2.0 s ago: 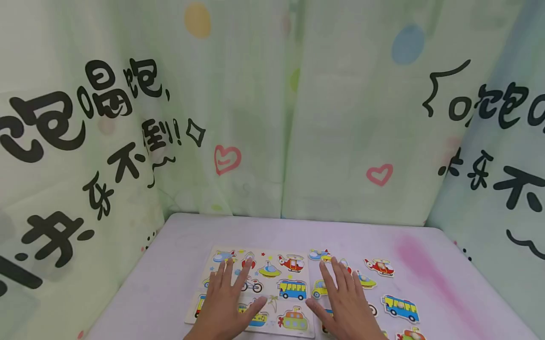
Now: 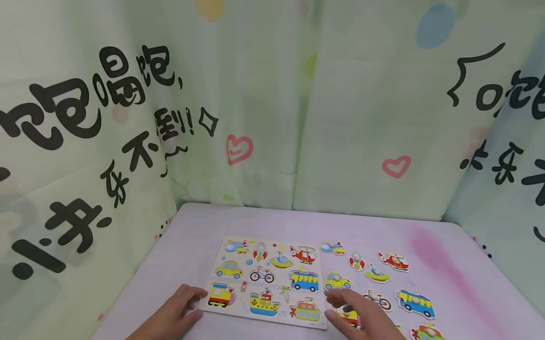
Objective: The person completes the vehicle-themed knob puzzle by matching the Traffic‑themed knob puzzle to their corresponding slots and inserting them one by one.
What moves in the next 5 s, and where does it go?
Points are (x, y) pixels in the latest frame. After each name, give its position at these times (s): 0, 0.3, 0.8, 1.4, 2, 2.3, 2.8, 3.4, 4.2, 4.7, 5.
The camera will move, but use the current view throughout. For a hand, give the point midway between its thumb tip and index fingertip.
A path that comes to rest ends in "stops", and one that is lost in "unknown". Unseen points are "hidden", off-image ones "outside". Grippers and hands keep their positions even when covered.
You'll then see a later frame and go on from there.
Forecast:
blue and yellow airplane puzzle piece: (333, 248) (333, 248) (333, 248) (330, 249) (329, 246) (327, 241) (299, 252) (264, 260) (234, 248) (229, 247) (230, 246)
right hand: (328, 299) (333, 272) (336, 252) (338, 244) (337, 242) (333, 239) (306, 249) (270, 257) (245, 244) (240, 241) (240, 241)

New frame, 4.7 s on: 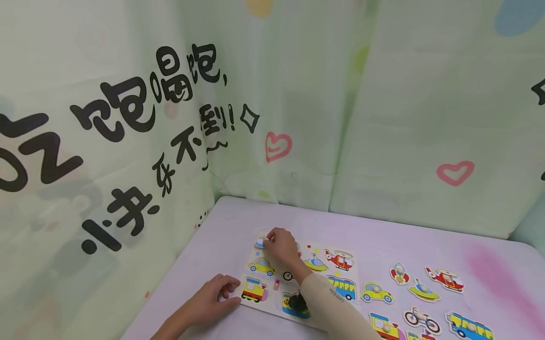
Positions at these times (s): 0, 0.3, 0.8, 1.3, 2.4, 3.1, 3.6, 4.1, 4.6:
right hand: (273, 239) (274, 238) (277, 239) (279, 239) (307, 261) (325, 276) (348, 280) (361, 281) (377, 280)

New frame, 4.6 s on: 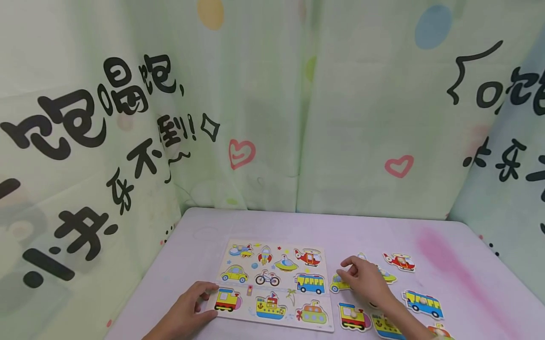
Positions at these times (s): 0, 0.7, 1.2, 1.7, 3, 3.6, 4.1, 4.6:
rocket puzzle piece: (362, 257) (362, 257) (362, 257) (360, 263) (359, 259) (352, 258) (332, 259) (311, 261)
right hand: (345, 267) (356, 262) (363, 258) (364, 258) (363, 254) (355, 252) (335, 254) (315, 255)

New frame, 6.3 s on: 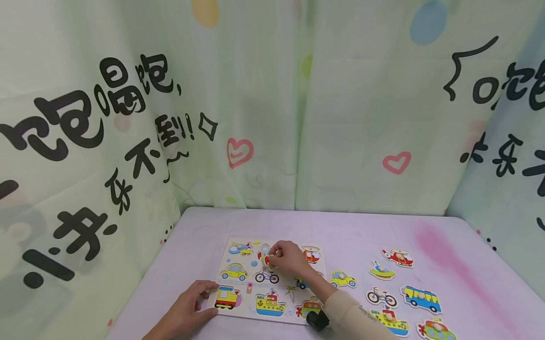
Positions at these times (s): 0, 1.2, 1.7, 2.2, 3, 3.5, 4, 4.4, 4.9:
right hand: (277, 255) (270, 249) (270, 249) (271, 250) (276, 255) (283, 261) (297, 264) (312, 264) (328, 264)

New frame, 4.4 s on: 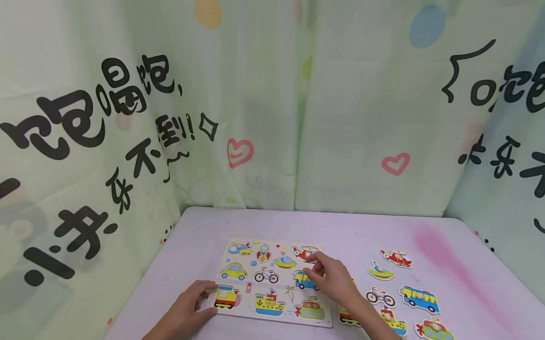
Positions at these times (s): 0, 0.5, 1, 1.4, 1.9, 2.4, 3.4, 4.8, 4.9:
right hand: (311, 264) (327, 265) (346, 265) (364, 268) (369, 269) (376, 266) stops

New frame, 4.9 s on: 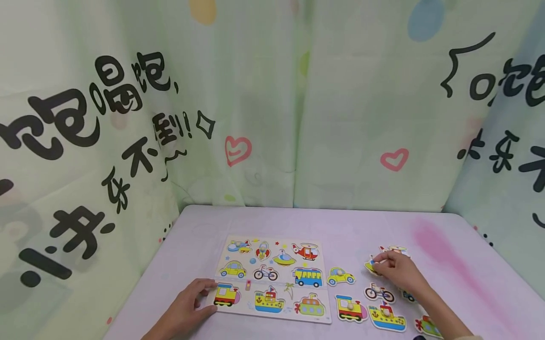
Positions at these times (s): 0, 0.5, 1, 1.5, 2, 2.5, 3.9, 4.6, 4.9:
yellow and blue flying saucer puzzle piece: (375, 266) (358, 272) (338, 287) (321, 284) (307, 279) (298, 273) (281, 260) stops
right hand: (379, 262) (360, 267) (340, 282) (325, 278) (311, 274) (302, 267) (289, 257) stops

